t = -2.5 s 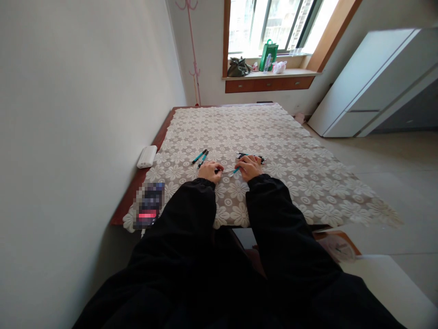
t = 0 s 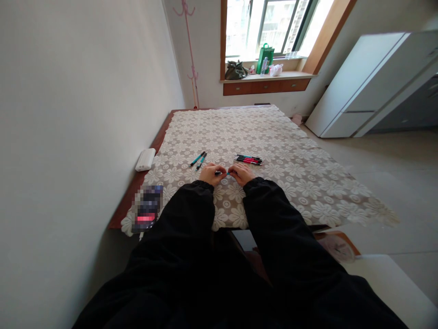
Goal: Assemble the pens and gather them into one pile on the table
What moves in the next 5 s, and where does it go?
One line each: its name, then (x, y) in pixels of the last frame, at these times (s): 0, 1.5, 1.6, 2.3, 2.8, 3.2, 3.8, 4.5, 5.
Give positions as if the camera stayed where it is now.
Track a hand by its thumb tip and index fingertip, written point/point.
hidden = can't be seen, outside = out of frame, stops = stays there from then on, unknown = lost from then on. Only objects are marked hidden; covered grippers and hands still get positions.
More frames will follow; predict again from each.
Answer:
teal and black pen: (229, 174) (244, 165) (244, 165) (236, 170) stops
thin pen refill: hidden (227, 164) (227, 164) (218, 168) (218, 168) (219, 169) (220, 170) hidden hidden
left hand: (225, 174)/(225, 173) (216, 168)/(218, 167) (215, 168)/(217, 167) (219, 169)/(220, 168) (219, 170)/(220, 169) (219, 166)/(220, 171) (222, 170)/(221, 170) (215, 174)/(217, 170) (213, 172)/(216, 170)
right hand: (230, 174)/(228, 174) (241, 166)/(238, 162) (241, 166)/(237, 164) (232, 172)/(229, 169) (232, 171)/(229, 170) (231, 171)/(227, 170) (232, 171)/(228, 169) (234, 170)/(231, 169) (235, 170)/(232, 170)

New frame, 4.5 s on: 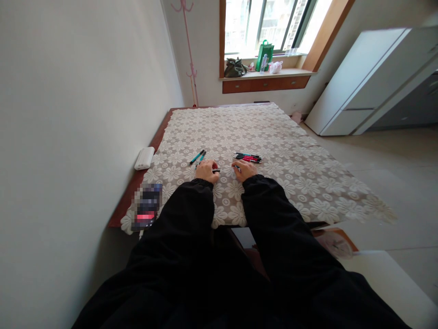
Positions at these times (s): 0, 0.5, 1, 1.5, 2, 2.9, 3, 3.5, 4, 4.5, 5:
teal and black pen: (238, 169) (237, 169) (237, 170) (236, 170) (233, 170) (238, 167) (238, 167) (237, 169) (237, 168) (235, 169) (228, 170)
left hand: (215, 172)/(216, 169) (213, 171)/(215, 168) (218, 170)/(219, 168) (218, 169)/(219, 169) (222, 166)/(223, 167) (218, 166)/(220, 165) (218, 166)/(221, 165) (217, 167)/(220, 165) (218, 169)/(221, 166) (219, 171)/(222, 167) (222, 172)/(223, 167)

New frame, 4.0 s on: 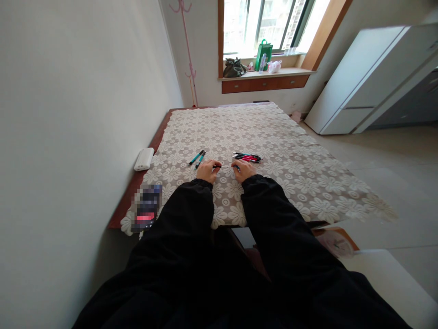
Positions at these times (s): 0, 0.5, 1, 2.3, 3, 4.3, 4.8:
teal and black pen: (237, 168) (235, 169) (227, 170) (228, 170) (227, 167) (226, 167) (222, 161)
left hand: (217, 169)/(220, 166) (219, 171)/(221, 167) (222, 172)/(223, 168) (223, 172)/(223, 168) (220, 168)/(220, 165) (219, 166)/(218, 167) (210, 155)/(210, 165)

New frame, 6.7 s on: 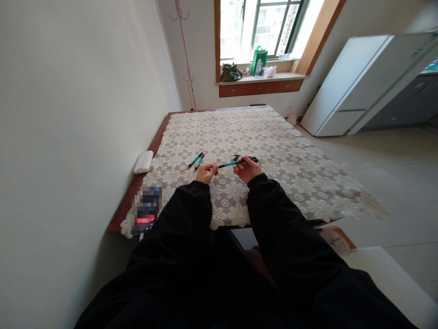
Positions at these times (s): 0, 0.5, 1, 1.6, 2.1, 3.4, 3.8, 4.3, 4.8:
teal and black pen: (229, 164) (229, 165) (229, 166) (228, 164) (230, 166) (245, 163) (249, 164) (249, 164) hidden
teal and black pen: (200, 162) (200, 162) (200, 162) (200, 162) (200, 162) (207, 162) (218, 169) (219, 168) (223, 169)
black pen grip section: (222, 166) (222, 167) (221, 167) (220, 166) (223, 166) (237, 161) hidden hidden hidden
black pen grip section: (203, 156) (203, 156) (203, 156) (203, 156) (203, 156) (209, 157) (213, 163) (211, 169) hidden
left hand: (219, 165)/(217, 174) (219, 165)/(216, 174) (218, 165)/(216, 174) (217, 164)/(215, 174) (215, 163)/(212, 170) (207, 169)/(207, 168) (212, 172)/(219, 166) (216, 169)/(216, 168) (219, 169)/(217, 177)
right hand: (247, 152)/(238, 162) (243, 153)/(241, 163) (243, 155)/(241, 164) (246, 155)/(237, 160) (237, 168)/(235, 167) (247, 164)/(247, 165) (225, 171)/(226, 168) (231, 167)/(228, 167) (230, 168)/(231, 170)

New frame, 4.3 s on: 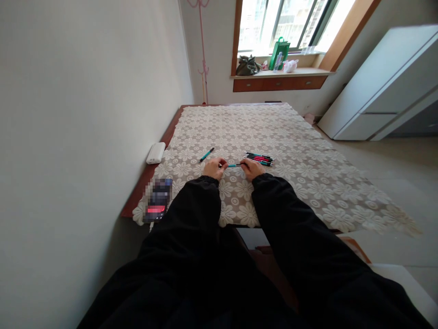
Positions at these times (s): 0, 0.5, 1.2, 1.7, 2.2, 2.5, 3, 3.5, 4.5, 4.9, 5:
teal and black pen: (233, 165) (237, 167) (238, 166) (238, 167) (238, 167) (243, 164) (251, 162) (250, 165) stops
black pen grip section: (222, 165) hidden hidden hidden hidden (221, 165) (217, 163) (220, 162) (218, 162) (215, 159) (219, 160)
thin pen refill: hidden hidden hidden hidden hidden (230, 163) (228, 164) (229, 166) (227, 166) (221, 166) (224, 169)
left hand: (227, 166)/(227, 165) (230, 166)/(227, 174) (231, 166)/(229, 170) (232, 168)/(230, 170) (231, 166)/(230, 170) (227, 165)/(228, 165) (222, 164)/(221, 158) (226, 165)/(224, 158) (218, 161)/(217, 156) (215, 159)/(214, 154) (218, 160)/(218, 156)
right hand: (242, 165)/(239, 165) (241, 166)/(242, 168) (243, 168)/(242, 165) (242, 168)/(241, 166) (243, 168)/(241, 166) (243, 166)/(245, 163) (254, 159)/(256, 158) (249, 161)/(250, 161) (252, 157)/(251, 163) (250, 157)/(250, 164) (248, 159)/(250, 164)

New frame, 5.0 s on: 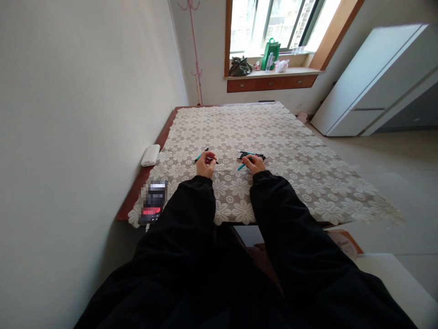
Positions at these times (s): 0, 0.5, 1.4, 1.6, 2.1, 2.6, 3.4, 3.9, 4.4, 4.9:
thin pen refill: (219, 168) (223, 171) (221, 169) (223, 169) (226, 168) (227, 168) (232, 166) (228, 168) stops
left hand: (213, 160)/(212, 156) (216, 165)/(221, 164) (213, 170)/(216, 168) (215, 169)/(217, 169) (219, 170)/(220, 169) (218, 169)/(220, 168) (215, 169)/(219, 167) (219, 172)/(220, 172) (219, 171)/(221, 170) (219, 167)/(221, 166)
right hand: (242, 157)/(243, 163) (238, 170)/(237, 167) (233, 171)/(232, 169) (234, 170)/(233, 169) (235, 171)/(233, 167) (237, 169)/(235, 169) (242, 163)/(242, 164) (240, 169)/(237, 166) stops

